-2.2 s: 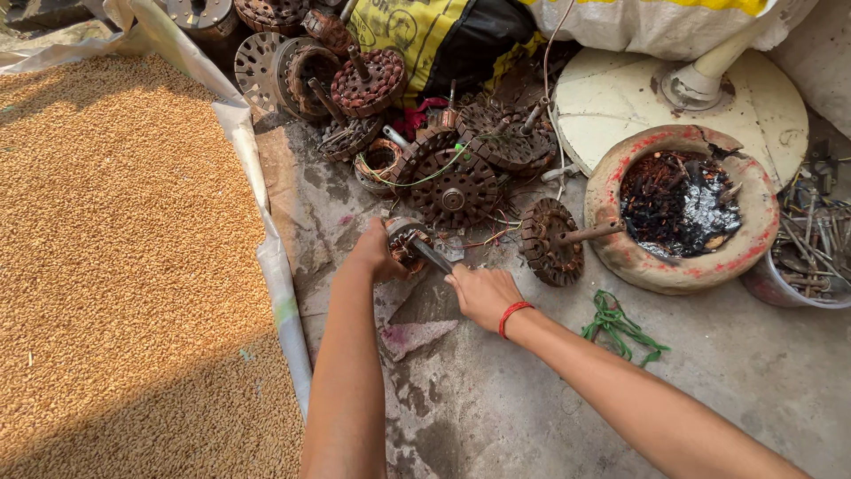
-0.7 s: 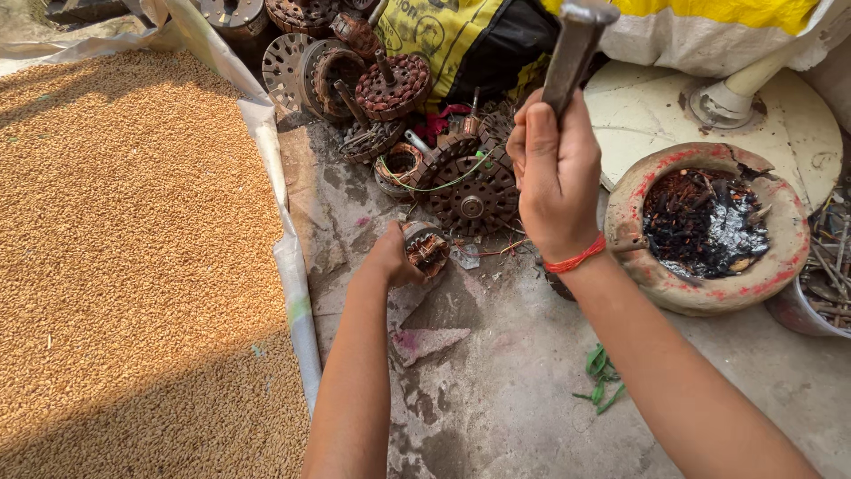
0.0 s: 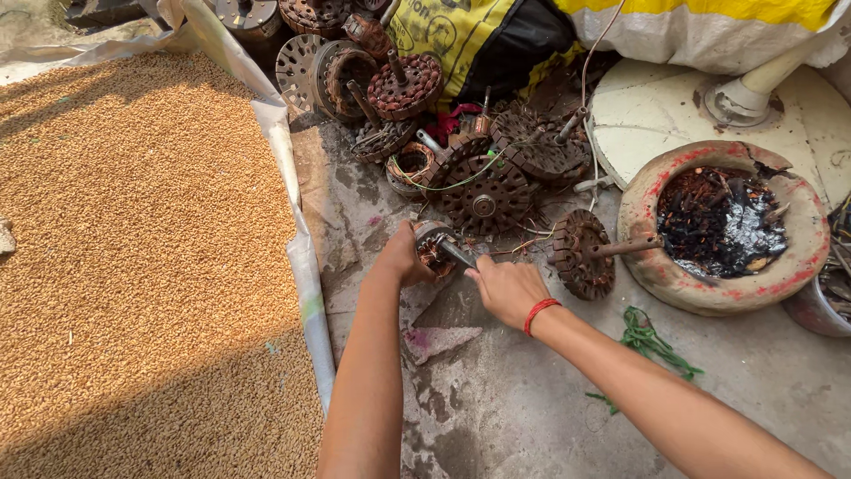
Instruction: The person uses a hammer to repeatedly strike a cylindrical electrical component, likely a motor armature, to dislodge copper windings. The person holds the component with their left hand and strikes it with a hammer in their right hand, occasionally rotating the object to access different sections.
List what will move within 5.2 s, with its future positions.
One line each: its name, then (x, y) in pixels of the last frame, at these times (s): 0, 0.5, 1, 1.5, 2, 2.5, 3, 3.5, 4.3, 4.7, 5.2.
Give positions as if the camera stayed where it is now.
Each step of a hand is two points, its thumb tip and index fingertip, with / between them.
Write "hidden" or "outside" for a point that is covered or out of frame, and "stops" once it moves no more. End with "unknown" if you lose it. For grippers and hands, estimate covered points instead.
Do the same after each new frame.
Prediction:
small copper-wound motor stator: (433, 250) (435, 250) (433, 250) (435, 251) (436, 243) (438, 247) (441, 255) (445, 255) (449, 258) (443, 261) (442, 266)
steel chisel with flared head: (459, 254) (461, 242) (456, 230) (453, 239) (458, 265) (503, 257) (494, 271) (501, 274) (484, 222) (476, 254) (477, 270)
left hand: (437, 281)/(413, 234) (435, 281)/(411, 231) (433, 281)/(409, 233) (434, 282)/(409, 234) (436, 276)/(412, 230) (440, 276)/(414, 221) (425, 263)/(429, 219) (425, 245)/(426, 215) (452, 271)/(422, 239) (460, 281)/(415, 246) (454, 282)/(435, 249)
right hand: (466, 259)/(486, 264) (468, 254)/(489, 260) (461, 245)/(478, 250) (461, 256)/(478, 265) (476, 277)/(494, 279) (517, 253)/(532, 270) (511, 265)/(507, 261) (515, 271)/(518, 267) (496, 220)/(488, 227) (485, 268)/(487, 273) (483, 291)/(489, 290)

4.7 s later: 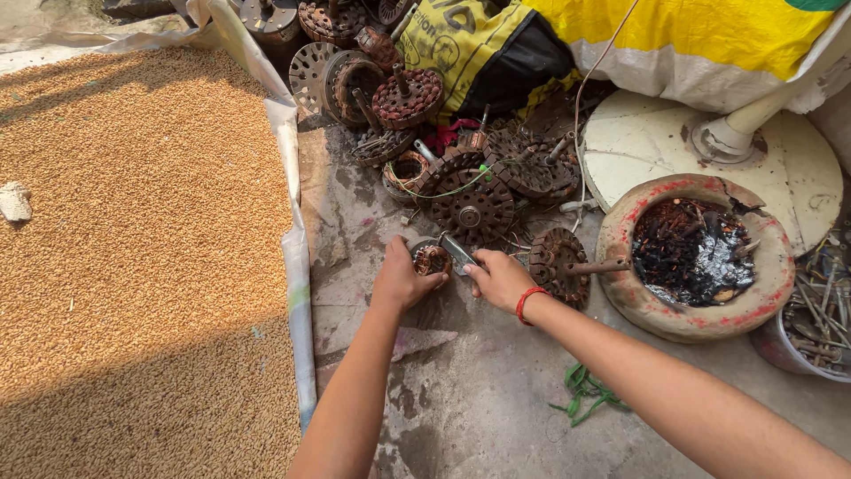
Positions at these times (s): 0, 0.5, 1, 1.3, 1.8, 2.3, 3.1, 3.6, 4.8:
steel chisel with flared head: (460, 254) (461, 269) (450, 257) (437, 217) (456, 230) (453, 217) (503, 217) (462, 246) (466, 225)
left hand: (444, 280)/(404, 243) (438, 279)/(424, 248) (431, 295)/(403, 237) (431, 292)/(403, 244) (431, 296)/(411, 241) (429, 291)/(407, 238) (429, 300)/(413, 232) stops
right hand: (467, 268)/(469, 273) (464, 290)/(470, 290) (455, 273)/(468, 273) (443, 225)/(458, 235) (464, 249)/(480, 256) (458, 233)/(476, 246) (483, 239)/(480, 256) (459, 266)/(473, 277) (478, 239)/(494, 254)

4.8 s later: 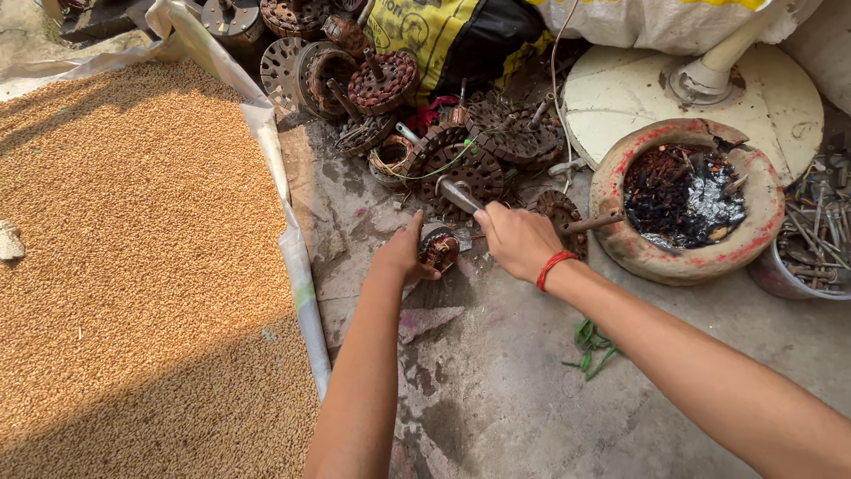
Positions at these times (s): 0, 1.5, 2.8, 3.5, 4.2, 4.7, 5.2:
steel chisel with flared head: (464, 200) (460, 255) (498, 96) (558, 79) (466, 222) (456, 247) (524, 38)
right hand: (478, 212)/(495, 225) (471, 260)/(489, 270) (516, 144)/(511, 174) (547, 138)/(532, 162) (476, 249)/(489, 253) (466, 261)/(472, 274) (531, 83)/(515, 96)

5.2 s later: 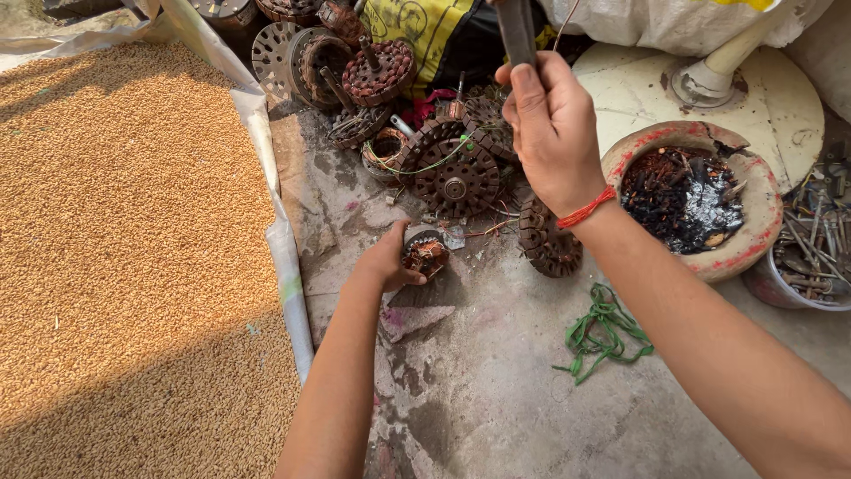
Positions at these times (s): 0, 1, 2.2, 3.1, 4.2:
small copper-wound motor stator: (425, 254) (427, 265) (451, 262) (425, 256) (433, 236)
steel chisel with flared head: (517, 33) (481, 191) (473, 191) (472, 241) (464, 211)
left hand: (422, 285)/(407, 219) (440, 264)/(413, 234) (458, 267)/(448, 231) (435, 276)/(414, 237) (435, 236)/(410, 217)
right hand: (524, 81)/(507, 94) (501, 200)/(522, 183) (483, 194)/(502, 199) (483, 242)/(501, 242) (475, 217)/(490, 219)

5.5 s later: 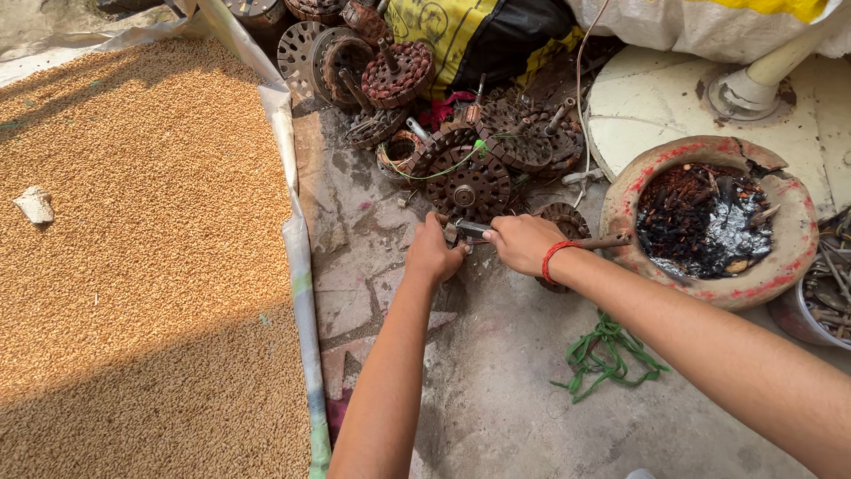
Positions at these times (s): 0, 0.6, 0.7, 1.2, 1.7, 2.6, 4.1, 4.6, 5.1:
small copper-wound motor stator: (452, 239) (453, 239) (452, 237) (452, 238) (454, 252) (440, 257) (482, 235) (470, 225) (470, 225)
steel chisel with flared head: (476, 230) (504, 195) (522, 156) (562, 154) (604, 207) (579, 247) (582, 206) (705, 173) (693, 170)
left hand: (467, 251)/(439, 219) (467, 251)/(442, 219) (467, 251)/(442, 218) (468, 257)/(444, 216) (473, 263)/(446, 224) (465, 272)/(454, 242) (503, 243)/(493, 196) (720, 144)/(715, 156) (733, 165)/(706, 161)
right hand: (486, 232)/(501, 240) (515, 199)/(515, 217) (540, 167)/(522, 181) (578, 159)/(554, 153) (584, 222)/(608, 227) (601, 242)/(605, 248) (596, 218)/(601, 214) (693, 199)/(691, 185) outside

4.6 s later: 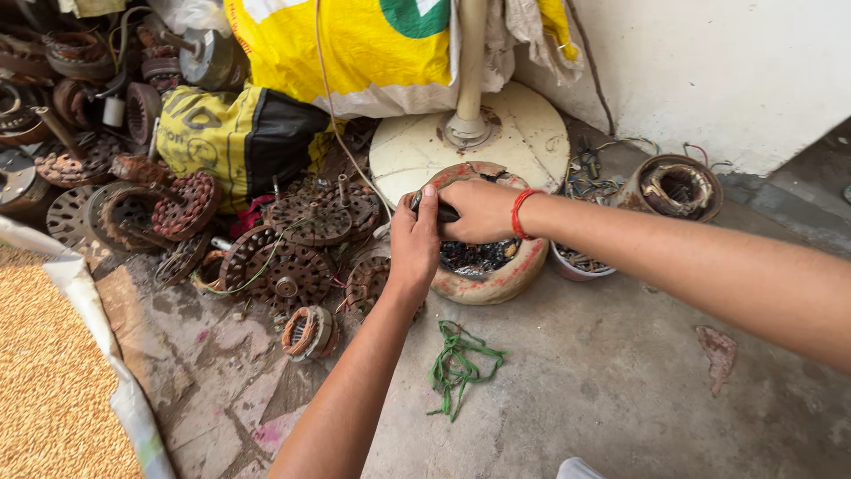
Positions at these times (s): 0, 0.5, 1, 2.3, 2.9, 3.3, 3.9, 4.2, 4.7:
steel chisel with flared head: (436, 209) (436, 206) (415, 229) (415, 227) (415, 227) (408, 225) (400, 222) (398, 227) (390, 225)
left hand: (427, 188)/(438, 194) (456, 194)/(444, 196) (433, 219)/(421, 226) (434, 216)/(427, 226) (433, 216)/(426, 225) (425, 213)/(419, 223) (417, 211)/(411, 218) (414, 212)/(407, 220) (407, 210)/(406, 220)
right hand: (437, 230)/(437, 218) (605, 207)/(620, 159) (602, 223)/(640, 157) (665, 233)/(668, 233) (664, 234)/(670, 236) (675, 184)/(681, 182) (682, 171)/(682, 173) (684, 173)/(685, 174) (694, 181)/(692, 181)

